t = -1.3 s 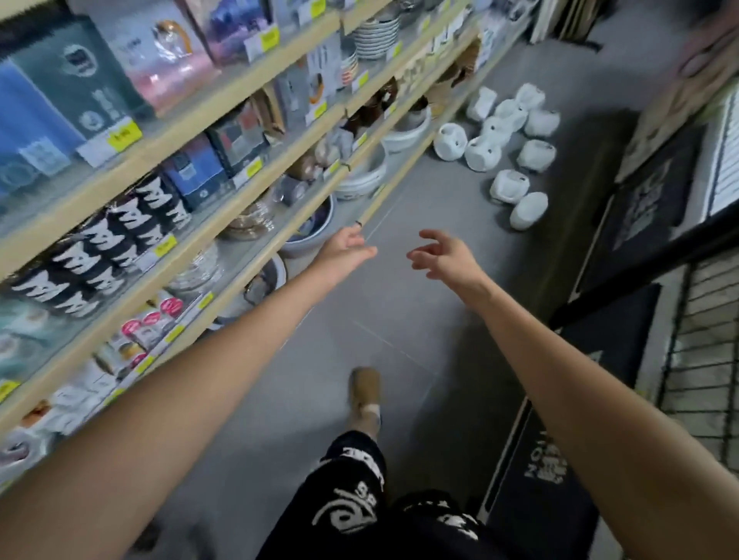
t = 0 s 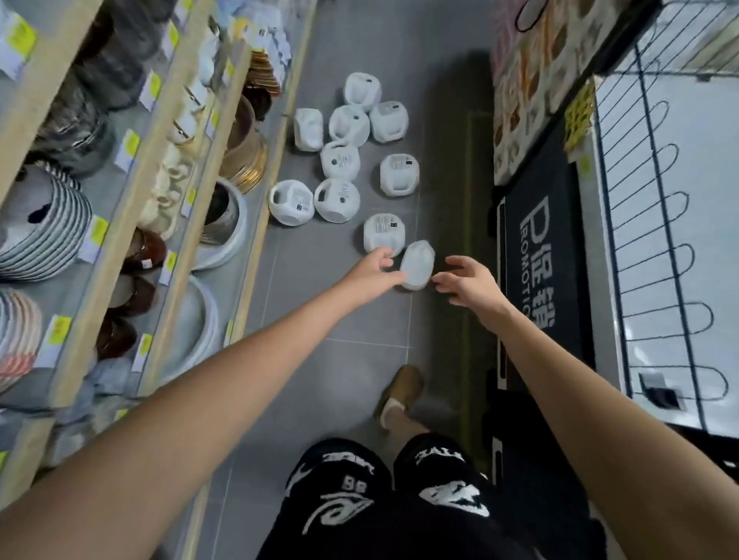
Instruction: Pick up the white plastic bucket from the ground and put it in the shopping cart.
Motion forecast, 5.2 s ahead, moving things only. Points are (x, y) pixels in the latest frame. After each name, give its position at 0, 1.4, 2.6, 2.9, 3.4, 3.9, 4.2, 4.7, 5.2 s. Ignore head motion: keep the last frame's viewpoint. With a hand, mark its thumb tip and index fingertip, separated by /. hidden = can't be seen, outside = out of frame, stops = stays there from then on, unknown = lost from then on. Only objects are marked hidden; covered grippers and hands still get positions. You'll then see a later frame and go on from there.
white plastic detergent bucket: (417, 264) (419, 261) (421, 263) (403, 255) (361, 216) (215, 324) outside outside hidden
left hand: (407, 274)/(393, 250) (417, 269)/(402, 262) (410, 273)/(411, 245) (393, 270)/(384, 241) (357, 249)/(322, 207) (243, 371)/(129, 348) outside unknown
right hand: (438, 275)/(444, 258) (420, 257)/(435, 249) (416, 278)/(439, 254) (401, 271)/(418, 243) (365, 239)/(369, 193) (264, 358)/(207, 273) outside unknown

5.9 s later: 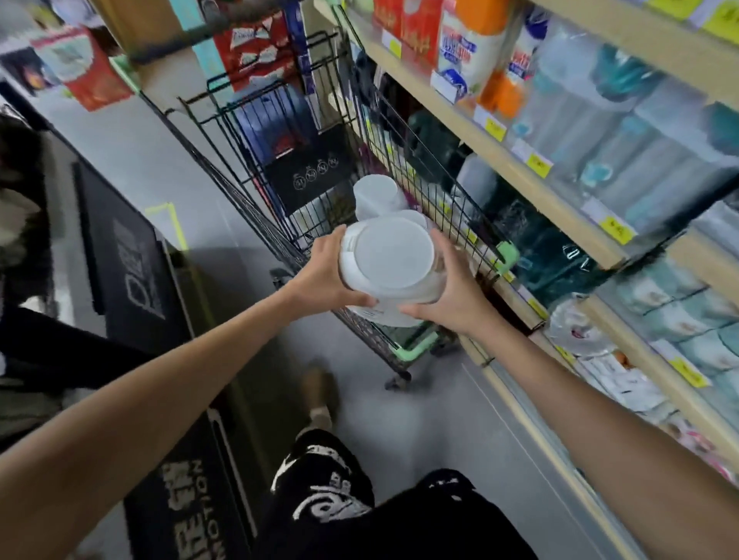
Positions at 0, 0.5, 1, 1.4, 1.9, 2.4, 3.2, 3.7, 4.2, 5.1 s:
white plastic detergent bucket: (391, 266) (344, 211) (343, 219) (345, 218) (347, 216) (345, 209) (345, 209) hidden hidden hidden
left hand: (377, 301)/(350, 227) (322, 225)/(333, 180) (324, 232)/(340, 198) (327, 231)/(341, 200) (329, 228)/(341, 197) (356, 209)/(364, 188) (644, 463)/(692, 428) outside unknown
right hand: (400, 306)/(428, 226) (336, 237)/(375, 205) (329, 234)/(361, 215) (331, 237)/(365, 215) (339, 233)/(366, 214) (372, 223)/(392, 221) (686, 516)/(728, 500) outside unknown

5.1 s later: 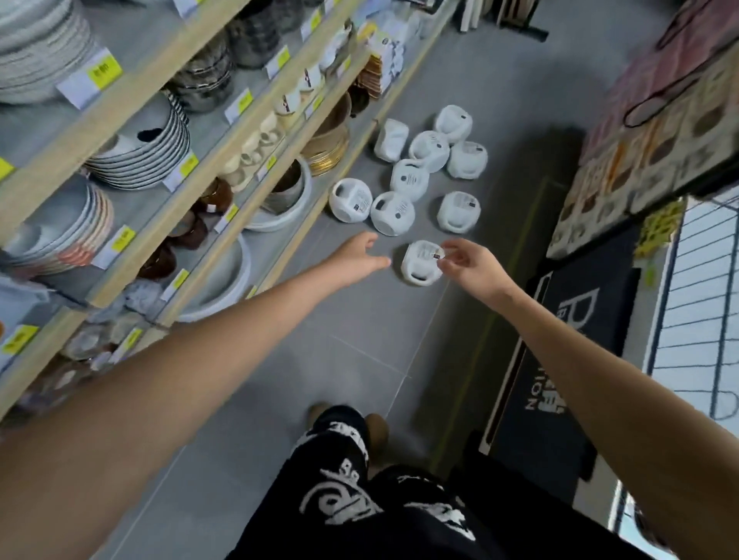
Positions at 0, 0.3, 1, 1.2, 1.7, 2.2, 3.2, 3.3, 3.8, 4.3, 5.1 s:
white plastic detergent bucket: (423, 263) (423, 263) (423, 263) (423, 263) (424, 262) (423, 255) (383, 181) (370, 190) (252, 392) outside outside
left hand: (391, 258)/(376, 233) (415, 214)/(400, 202) (428, 203)/(406, 213) (422, 225)/(402, 236) (418, 249)/(406, 265) (416, 242)/(404, 255) (393, 168)/(331, 179) (382, 182)/(316, 196) (267, 403)/(167, 478) outside unknown
right hand: (439, 262)/(440, 249) (454, 218)/(452, 209) (443, 207)/(442, 203) (432, 225)/(432, 221) (421, 251)/(422, 241) (421, 244)/(418, 237) (400, 162)/(369, 137) (392, 166)/(349, 147) (278, 375)/(185, 352) outside unknown

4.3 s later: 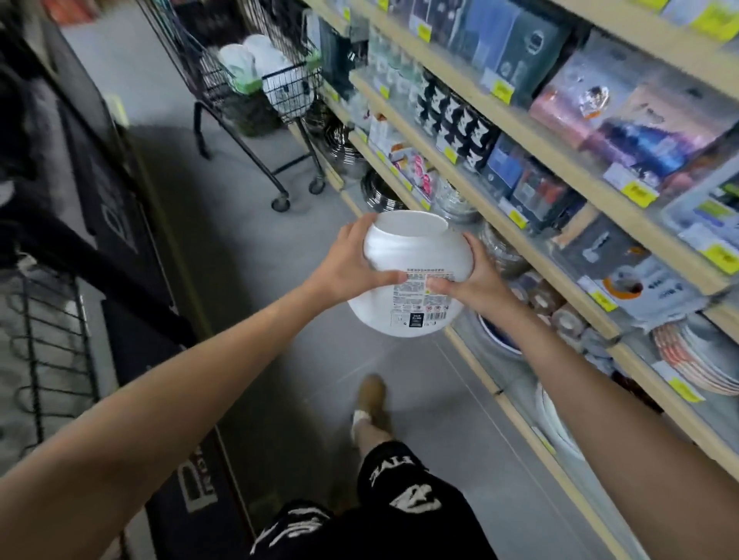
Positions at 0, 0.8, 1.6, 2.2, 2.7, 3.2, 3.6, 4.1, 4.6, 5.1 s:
white plastic detergent bucket: (410, 274) (275, 114) (219, 36) (233, 38) (246, 80) (259, 105) (260, 107) (255, 108) (255, 108) hidden
left hand: (403, 277)/(377, 216) (262, 88)/(231, 61) outside (208, 3)/outside (219, 51)/(244, 41) (232, 79)/(253, 66) (233, 81)/(252, 66) (239, 45)/(256, 42) (274, 29)/(290, 32) (308, 88)/(328, 94)
right hand: (430, 284)/(454, 235) (280, 96)/(287, 70) (210, 14)/outside (219, 11)/(250, 8) (218, 47)/(254, 55) (234, 83)/(265, 83) (236, 85)/(266, 81) (241, 50)/(262, 58) (270, 54)/(280, 55) (299, 105)/(310, 115)

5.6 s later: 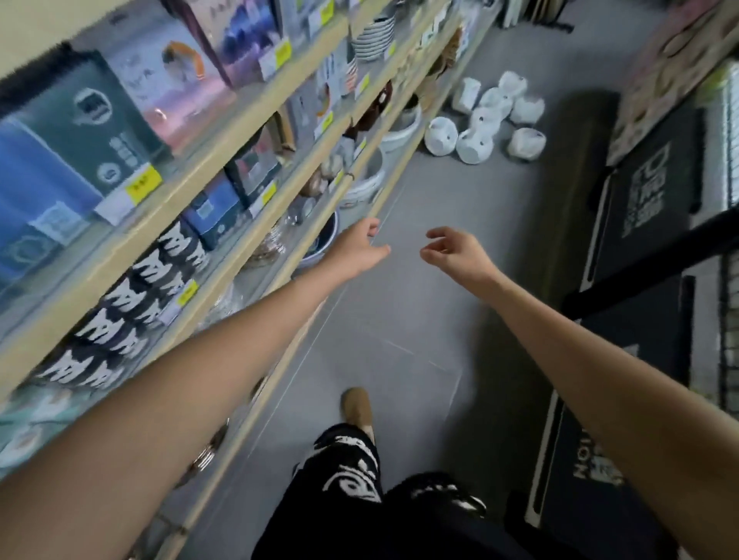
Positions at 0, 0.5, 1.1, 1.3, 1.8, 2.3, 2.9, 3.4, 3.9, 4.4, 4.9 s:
white plastic detergent bucket: (527, 143) (527, 143) (527, 143) (527, 143) (527, 143) (527, 143) (527, 143) (528, 143) (531, 133) (550, 61) outside
left hand: (389, 245)/(378, 223) (476, 127)/(467, 115) (556, 41)/(543, 40) (566, 29)/(553, 28) outside/(576, 2) (582, 8)/(570, 14) (543, 96)/(530, 104) (525, 137)/(509, 151) (528, 126)/(515, 134) (546, 55)/(526, 62) outside
right hand: (424, 251)/(426, 236) (495, 135)/(496, 129) (578, 46)/(577, 44) (584, 35)/(582, 34) (597, 2)/(597, 3) (590, 12)/(588, 14) (547, 93)/(544, 94) (526, 131)/(526, 131) (533, 123)/(531, 123) (558, 51)/(554, 46) outside

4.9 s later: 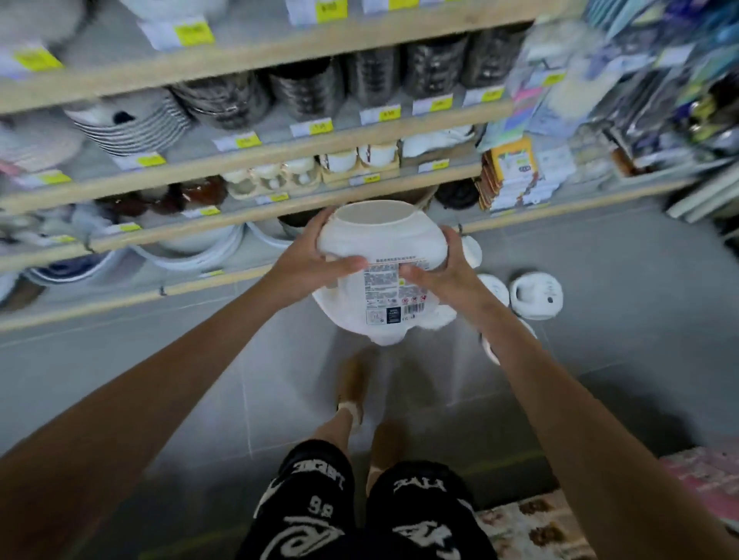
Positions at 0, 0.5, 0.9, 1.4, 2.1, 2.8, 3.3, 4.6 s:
white plastic detergent bucket: (381, 269) outside outside outside outside outside outside outside
left hand: (367, 258)/(336, 207) outside outside outside outside outside outside outside
right hand: (403, 271)/(428, 233) (26, 271)/(47, 167) outside outside outside outside outside outside

